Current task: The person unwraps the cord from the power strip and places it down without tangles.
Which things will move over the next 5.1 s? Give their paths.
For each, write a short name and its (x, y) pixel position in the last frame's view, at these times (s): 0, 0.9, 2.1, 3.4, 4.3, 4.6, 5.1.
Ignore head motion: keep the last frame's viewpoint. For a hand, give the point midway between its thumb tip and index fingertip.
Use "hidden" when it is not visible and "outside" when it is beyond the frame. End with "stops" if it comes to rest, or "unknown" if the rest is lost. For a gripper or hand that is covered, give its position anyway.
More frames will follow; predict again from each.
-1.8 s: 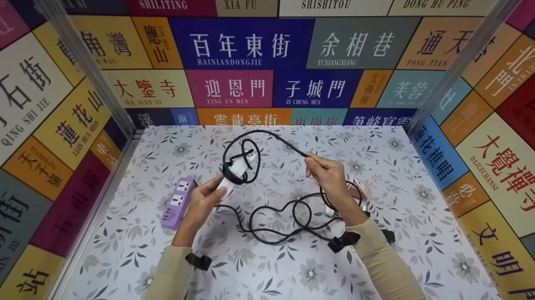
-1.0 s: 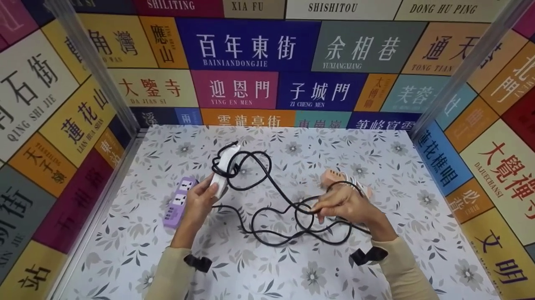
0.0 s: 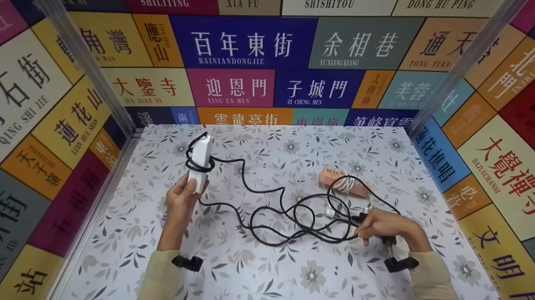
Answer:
white power strip with black cord: (200, 163) (197, 164) (206, 165) (232, 176) (216, 169) (210, 165) (204, 162)
left hand: (201, 170) (198, 170) (206, 171) (227, 180) (213, 173) (207, 172) (204, 168)
right hand: (365, 235) (374, 236) (289, 187) (281, 157) (304, 166) (307, 191) (306, 215)

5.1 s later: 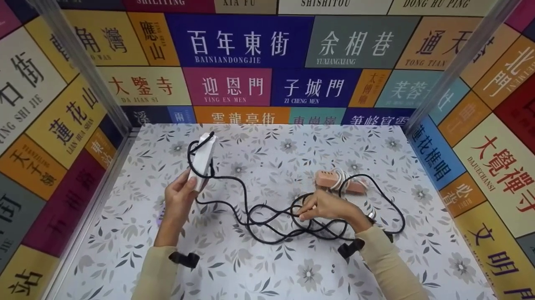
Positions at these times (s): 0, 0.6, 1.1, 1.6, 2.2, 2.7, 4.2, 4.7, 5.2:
white power strip with black cord: (201, 161) (208, 164) (205, 164) (207, 167) (213, 168) (225, 173) (202, 164) (200, 164) (207, 165)
left hand: (201, 167) (206, 169) (203, 170) (205, 173) (210, 175) (218, 180) (197, 170) (195, 170) (202, 172)
right hand: (303, 214) (310, 223) (298, 194) (287, 183) (275, 184) (270, 166) (302, 209) (290, 231) (267, 201)

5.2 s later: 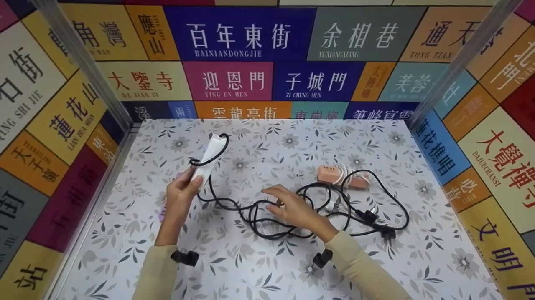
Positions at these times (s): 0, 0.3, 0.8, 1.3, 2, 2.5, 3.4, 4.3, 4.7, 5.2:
white power strip with black cord: (208, 161) (210, 161) (218, 167) (217, 169) (197, 171) (191, 182) (192, 196) (189, 200) stops
left hand: (203, 168) (205, 169) (211, 173) (210, 174) (197, 176) (189, 187) (193, 198) (227, 169) (269, 160) (303, 161)
right hand: (269, 196) (255, 209) (260, 179) (276, 159) (299, 187) (303, 211) (300, 218) (334, 177) (339, 170) (347, 166)

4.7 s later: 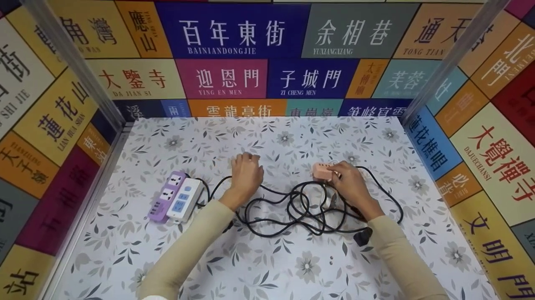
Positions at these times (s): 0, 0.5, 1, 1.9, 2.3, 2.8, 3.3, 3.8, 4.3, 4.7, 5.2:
pink power strip with white cord: (336, 174) (337, 174) (339, 174) (338, 174) (338, 174) (338, 175) (337, 174) (333, 169) (322, 155) (312, 155) (302, 156)
left hand: (264, 158) (299, 158) (320, 155) (325, 168) (325, 169) (323, 169) (324, 169) (322, 165) (313, 156) (302, 155) (289, 154)
right hand: (334, 167) (342, 163) (332, 179) (342, 182) (337, 186) (332, 195) (335, 198) (336, 194) (326, 180) (325, 178) (333, 173)

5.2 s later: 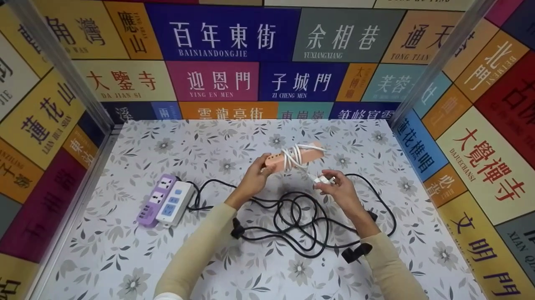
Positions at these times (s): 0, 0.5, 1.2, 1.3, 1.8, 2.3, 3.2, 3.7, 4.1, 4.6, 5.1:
pink power strip with white cord: (293, 157) (289, 161) (287, 163) (287, 163) (282, 167) (274, 161) (258, 153) (255, 157) stops
left hand: (281, 156) (270, 159) (269, 165) (269, 165) (264, 167) (255, 163) (239, 155) stops
right hand: (324, 174) (331, 159) (336, 140) (336, 140) (341, 145) (346, 167) (336, 195) (336, 206) (335, 209) (328, 196) (312, 196)

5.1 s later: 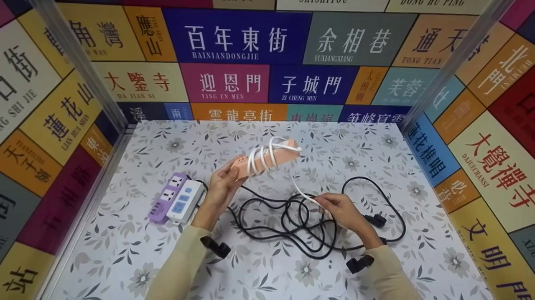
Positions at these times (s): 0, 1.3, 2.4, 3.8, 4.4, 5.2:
pink power strip with white cord: (264, 159) (266, 163) (235, 153) (243, 156) stops
left hand: (246, 157) (247, 159) (216, 155) (223, 156) stops
right hand: (321, 198) (355, 165) (377, 198) (329, 196) (295, 190) (292, 187)

